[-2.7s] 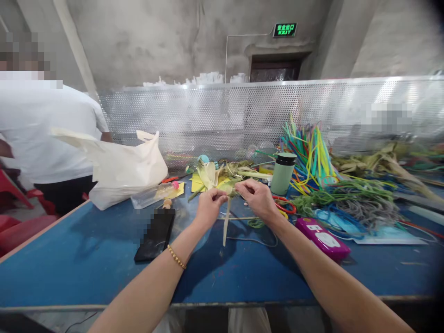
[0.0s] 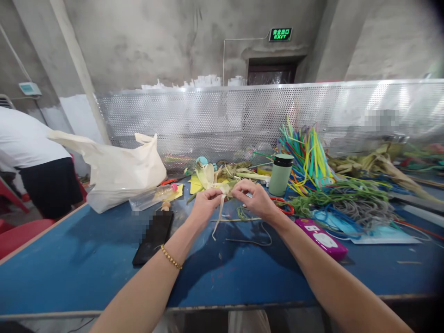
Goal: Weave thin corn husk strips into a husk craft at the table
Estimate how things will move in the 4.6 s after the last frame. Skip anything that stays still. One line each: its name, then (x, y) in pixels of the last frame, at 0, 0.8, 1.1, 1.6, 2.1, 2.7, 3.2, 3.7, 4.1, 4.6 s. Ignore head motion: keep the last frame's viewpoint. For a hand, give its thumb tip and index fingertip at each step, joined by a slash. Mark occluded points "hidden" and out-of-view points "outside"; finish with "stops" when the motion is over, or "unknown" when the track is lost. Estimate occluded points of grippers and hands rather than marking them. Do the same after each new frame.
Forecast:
left hand: (228, 197)/(228, 199) (226, 195)/(226, 195) (224, 196)/(226, 198) (223, 192)/(223, 192) (230, 197)/(228, 197) (229, 201)/(229, 203) (232, 200)/(229, 204) (233, 201)/(231, 205) (230, 197)/(225, 200) (222, 192)/(219, 191)
right hand: (232, 192)/(233, 197) (226, 194)/(232, 202) (229, 196)/(236, 201) (226, 188)/(226, 203) (228, 191)/(231, 197) (223, 194)/(227, 196) (233, 181)/(232, 190) (230, 194)/(235, 199) (235, 183)/(237, 185) (218, 196)/(226, 206)

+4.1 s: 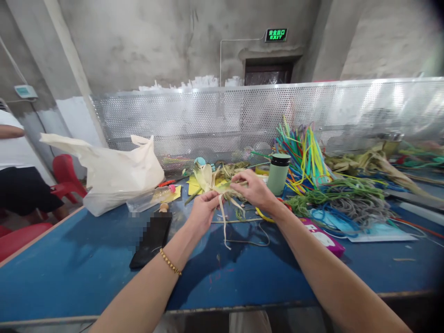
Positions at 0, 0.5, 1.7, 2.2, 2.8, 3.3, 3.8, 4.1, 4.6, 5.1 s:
left hand: (226, 197)/(222, 201) (219, 192)/(216, 192) (220, 194)/(216, 193) (222, 194)/(219, 193) (224, 195)/(221, 196) (227, 198)/(223, 200) (224, 196)/(218, 197) (218, 194)/(213, 192) (224, 197)/(220, 196) (225, 197)/(221, 196)
right hand: (231, 183)/(234, 185) (214, 196)/(223, 207) (220, 204)/(214, 201) (221, 192)/(223, 194) (224, 190)/(224, 197) (223, 193)/(228, 201) (224, 192)/(226, 197) (222, 202)/(210, 199) (223, 185)/(227, 187) (222, 189)/(229, 190)

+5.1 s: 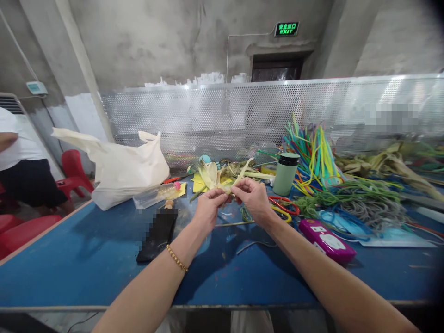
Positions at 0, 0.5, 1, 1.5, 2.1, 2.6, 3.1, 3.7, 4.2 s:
woven corn husk strips: (231, 190) (231, 191) (229, 192) (228, 193) (230, 194) (231, 195) (225, 197) stops
left hand: (232, 196)/(228, 195) (232, 193)/(231, 197) (232, 195)/(230, 198) (229, 192)/(229, 196) (233, 201)/(234, 201) (234, 196)/(231, 205) (225, 194)/(222, 205) (227, 195)/(224, 201) (228, 194)/(226, 201)
right hand: (229, 187)/(236, 189) (230, 190)/(235, 192) (228, 191)/(232, 195) (229, 191)/(234, 196) (232, 189)/(231, 193) (230, 192)/(228, 192) (227, 196)/(221, 196) (230, 198)/(222, 198) (229, 200)/(224, 200)

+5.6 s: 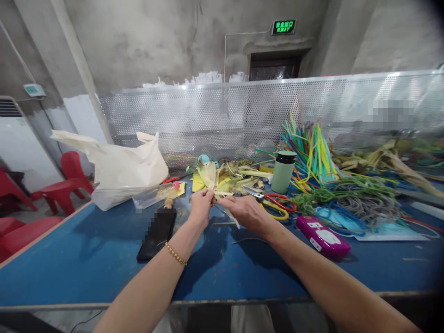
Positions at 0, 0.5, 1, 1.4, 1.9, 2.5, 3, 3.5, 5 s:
woven corn husk strips: (216, 196) (216, 198) (221, 191) (225, 191) (226, 194) (223, 196) (225, 199) (227, 202) (229, 202)
left hand: (215, 194)/(213, 199) (216, 196)/(214, 202) (223, 192)/(223, 199) (227, 193)/(228, 200) (227, 196)/(227, 203) (221, 196)/(220, 202) (224, 201)/(221, 204) (228, 206)/(222, 211) (236, 205)/(226, 211)
right hand: (227, 207)/(216, 201) (222, 206)/(218, 204) (224, 191)/(225, 194) (228, 190)/(233, 197) (227, 193)/(231, 198) (227, 198)/(231, 202) (235, 201)/(228, 196) (228, 196)/(231, 199) (228, 197)/(230, 202)

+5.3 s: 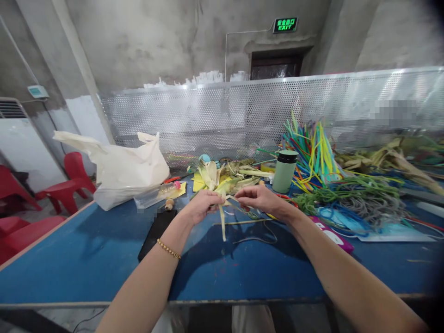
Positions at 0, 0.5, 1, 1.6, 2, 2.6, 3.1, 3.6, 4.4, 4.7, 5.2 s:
left hand: (229, 202)/(218, 206) (231, 210)/(221, 212) (233, 215)/(226, 213) (229, 215)/(223, 215) (228, 214)/(223, 213) (232, 203)/(224, 210) (230, 199)/(223, 205) (228, 197)/(222, 203) stops
right hand: (236, 201)/(234, 201) (239, 196)/(234, 202) (225, 205)/(223, 206) (222, 205)/(224, 208) (221, 203)/(229, 210) (230, 186)/(230, 191) (230, 186)/(230, 190) (229, 192)/(233, 196) stops

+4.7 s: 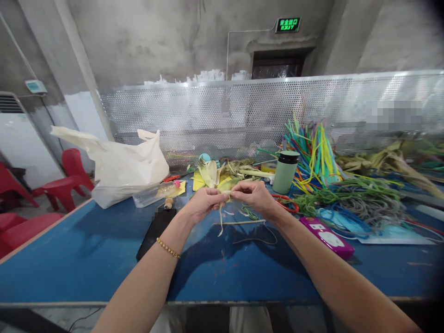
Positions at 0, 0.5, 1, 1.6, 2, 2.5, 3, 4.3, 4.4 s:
right hand: (230, 194)/(232, 198) (230, 194)/(232, 198) (228, 189)/(230, 191) (227, 187)/(228, 188) (225, 189)/(227, 190) (227, 192)/(227, 195) (230, 196)/(228, 198) (227, 191)/(228, 195) (224, 193)/(225, 195)

